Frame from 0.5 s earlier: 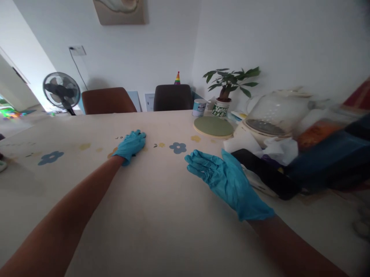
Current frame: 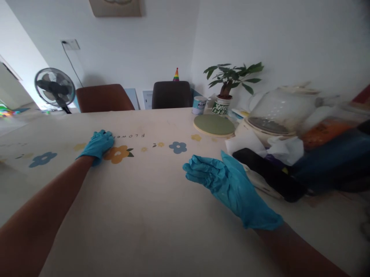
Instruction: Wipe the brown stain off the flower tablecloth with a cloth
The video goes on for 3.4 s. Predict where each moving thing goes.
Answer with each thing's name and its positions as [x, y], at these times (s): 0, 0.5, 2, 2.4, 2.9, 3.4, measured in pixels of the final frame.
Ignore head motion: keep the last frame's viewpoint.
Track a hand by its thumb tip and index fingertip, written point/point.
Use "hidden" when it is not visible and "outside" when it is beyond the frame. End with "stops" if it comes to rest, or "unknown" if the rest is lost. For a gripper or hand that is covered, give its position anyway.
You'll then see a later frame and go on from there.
left hand: [111, 139]/[111, 140] [141, 168]/[144, 159] [76, 150]/[77, 146] [93, 171]/[96, 159] [162, 178]/[165, 163] unknown
right hand: [213, 146]/[194, 159] [211, 144]/[192, 160] [204, 151]/[193, 164] [204, 149]/[191, 166] [209, 151]/[190, 166] unknown

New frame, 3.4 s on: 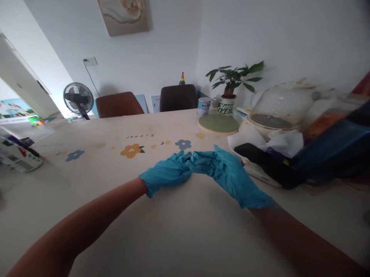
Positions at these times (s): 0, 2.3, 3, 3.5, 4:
small dark cloth: hidden hidden [90, 154] [128, 169] [185, 193]

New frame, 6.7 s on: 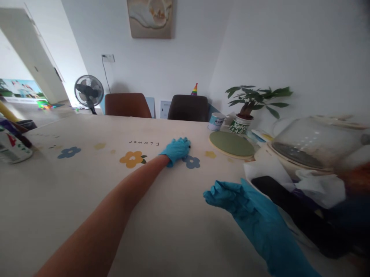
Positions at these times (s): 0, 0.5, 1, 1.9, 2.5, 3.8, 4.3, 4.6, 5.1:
small dark cloth: [188, 147] hidden hidden hidden hidden [167, 234] [158, 228] [153, 224] [144, 219]
left hand: [186, 148]/[188, 146] [105, 143]/[96, 140] [65, 163]/[70, 154] [226, 197]/[234, 176] [192, 144]/[189, 143] [160, 250]/[172, 217] unknown

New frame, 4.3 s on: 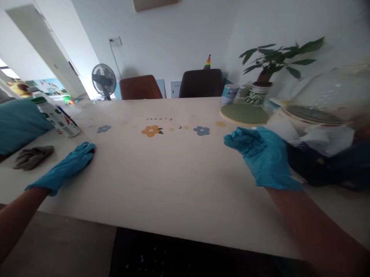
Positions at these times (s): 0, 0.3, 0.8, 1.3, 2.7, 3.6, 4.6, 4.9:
small dark cloth: [176, 176] [172, 174] [166, 170] [235, 179] hidden [216, 133] [108, 130] [132, 126]
right hand: [252, 127]/[241, 130] [255, 128]/[241, 130] [253, 127]/[241, 130] [255, 127]/[242, 131] [255, 129]/[242, 138] [268, 121]/[254, 132] unknown

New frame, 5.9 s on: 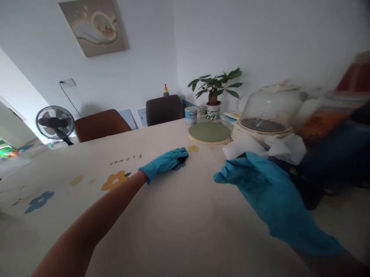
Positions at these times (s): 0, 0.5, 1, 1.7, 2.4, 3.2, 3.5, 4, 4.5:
small dark cloth: [182, 159] [217, 236] [193, 151] [153, 154] [155, 242] [144, 222] [148, 159] [139, 146] [117, 228]
left hand: [177, 162]/[186, 154] [210, 271]/[236, 244] [193, 156]/[196, 151] [153, 158]/[157, 151] [92, 225]/[106, 199] outside/[23, 221] [2, 241]/[35, 223] stops
right hand: [243, 150]/[235, 164] [248, 136]/[235, 154] [261, 139]/[242, 150] [246, 138]/[236, 157] [183, 160]/[184, 187] [138, 224]/[127, 216] [147, 159]/[144, 159] [139, 145]/[139, 145] [112, 232]/[102, 223]

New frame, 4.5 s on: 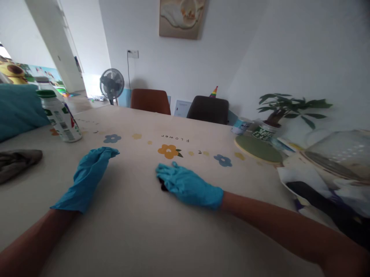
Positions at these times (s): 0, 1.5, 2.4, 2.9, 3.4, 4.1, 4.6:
small dark cloth: [164, 185] [180, 185] [180, 185] [180, 185] [169, 195] [174, 135] [175, 152]
right hand: [161, 186]/[152, 177] [161, 154]/[158, 151] [162, 157]/[159, 153] [146, 152]/[144, 144] [165, 198]/[152, 185] [176, 136]/[171, 134] [175, 152]/[168, 149]

